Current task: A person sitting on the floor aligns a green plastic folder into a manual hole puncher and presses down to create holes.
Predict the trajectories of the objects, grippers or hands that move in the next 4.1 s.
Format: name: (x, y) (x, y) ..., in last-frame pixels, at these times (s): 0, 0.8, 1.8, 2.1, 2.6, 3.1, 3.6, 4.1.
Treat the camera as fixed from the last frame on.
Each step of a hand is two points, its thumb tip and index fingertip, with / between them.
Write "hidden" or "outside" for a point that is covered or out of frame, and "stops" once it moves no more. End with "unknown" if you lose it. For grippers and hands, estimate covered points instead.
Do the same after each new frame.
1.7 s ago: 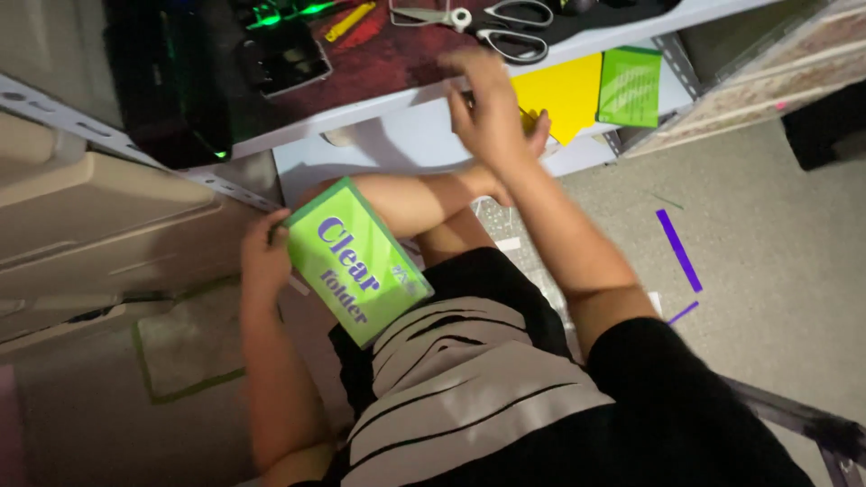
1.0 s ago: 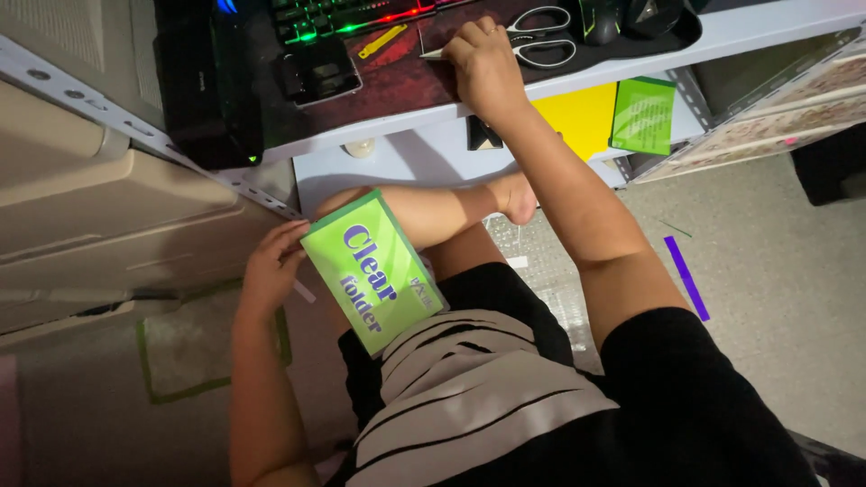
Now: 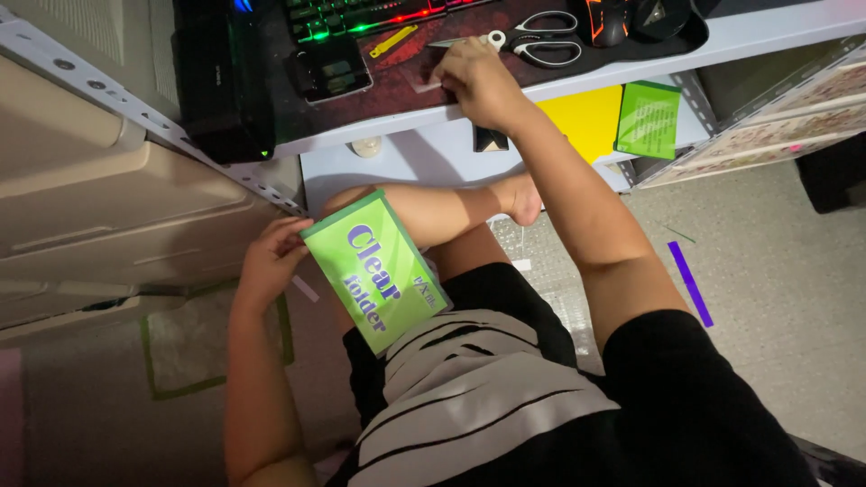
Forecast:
green Clear folder: (375, 269) (392, 269) (326, 304) (336, 301) (348, 308) (344, 308) (342, 311) (328, 304)
small clear plastic piece with white edges: (433, 76) (469, 214) (414, 245) (400, 232) (377, 213) stops
left hand: (306, 247)/(312, 221) (330, 237)/(345, 212) (328, 219)/(328, 206) (344, 219)/(340, 204) (354, 235)/(345, 210) (348, 230)/(340, 208) (356, 246)/(354, 213) (339, 238)/(326, 207)
right hand: (446, 78)/(434, 81) (481, 195)/(477, 195) (419, 202)/(410, 211) (384, 202)/(383, 213) (383, 197)/(379, 207) (384, 197)/(384, 213) (373, 213)/(379, 226) (404, 247)/(397, 252)

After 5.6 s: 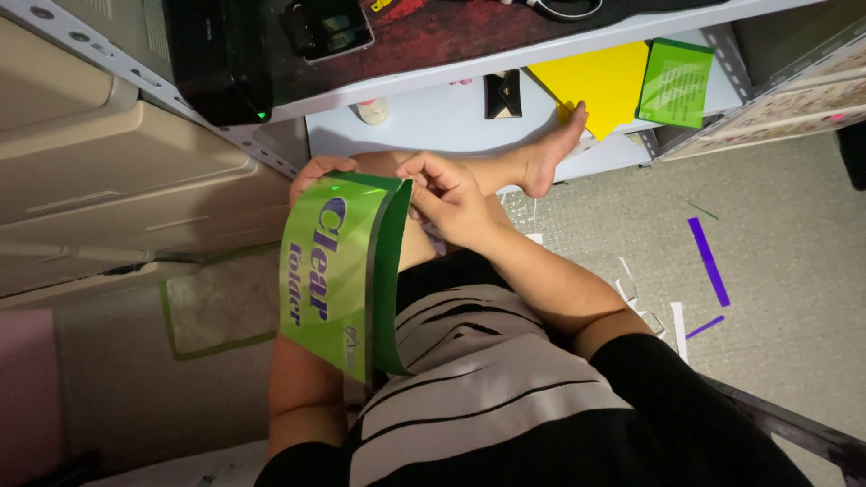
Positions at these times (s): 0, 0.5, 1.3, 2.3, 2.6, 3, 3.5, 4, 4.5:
green Clear folder: (338, 271) (336, 263) (363, 247) (376, 263) (376, 266) (379, 265) (379, 247) (392, 249) (381, 238)
left hand: (342, 190)/(348, 160) (353, 178)/(355, 151) (332, 174)/(332, 157) (324, 193)/(313, 173) (320, 194)/(313, 174) (327, 193)/(334, 170) (316, 184)/(328, 167) (336, 198)/(338, 173) (327, 203)/(328, 187)
right hand: (404, 181)/(394, 176) (399, 201)/(393, 167) (401, 156)/(388, 145) (389, 166)/(384, 148) (389, 166)/(385, 146) (393, 169)/(382, 151) (391, 166)/(379, 151) (390, 171)/(384, 158) (614, 8)/outside

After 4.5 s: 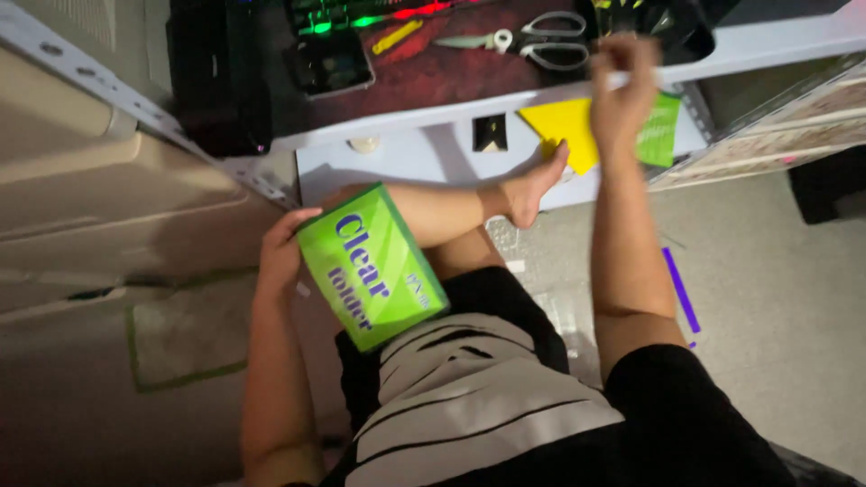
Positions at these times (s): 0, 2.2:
left hand: (316, 230)/(318, 214) (338, 238)/(334, 213)

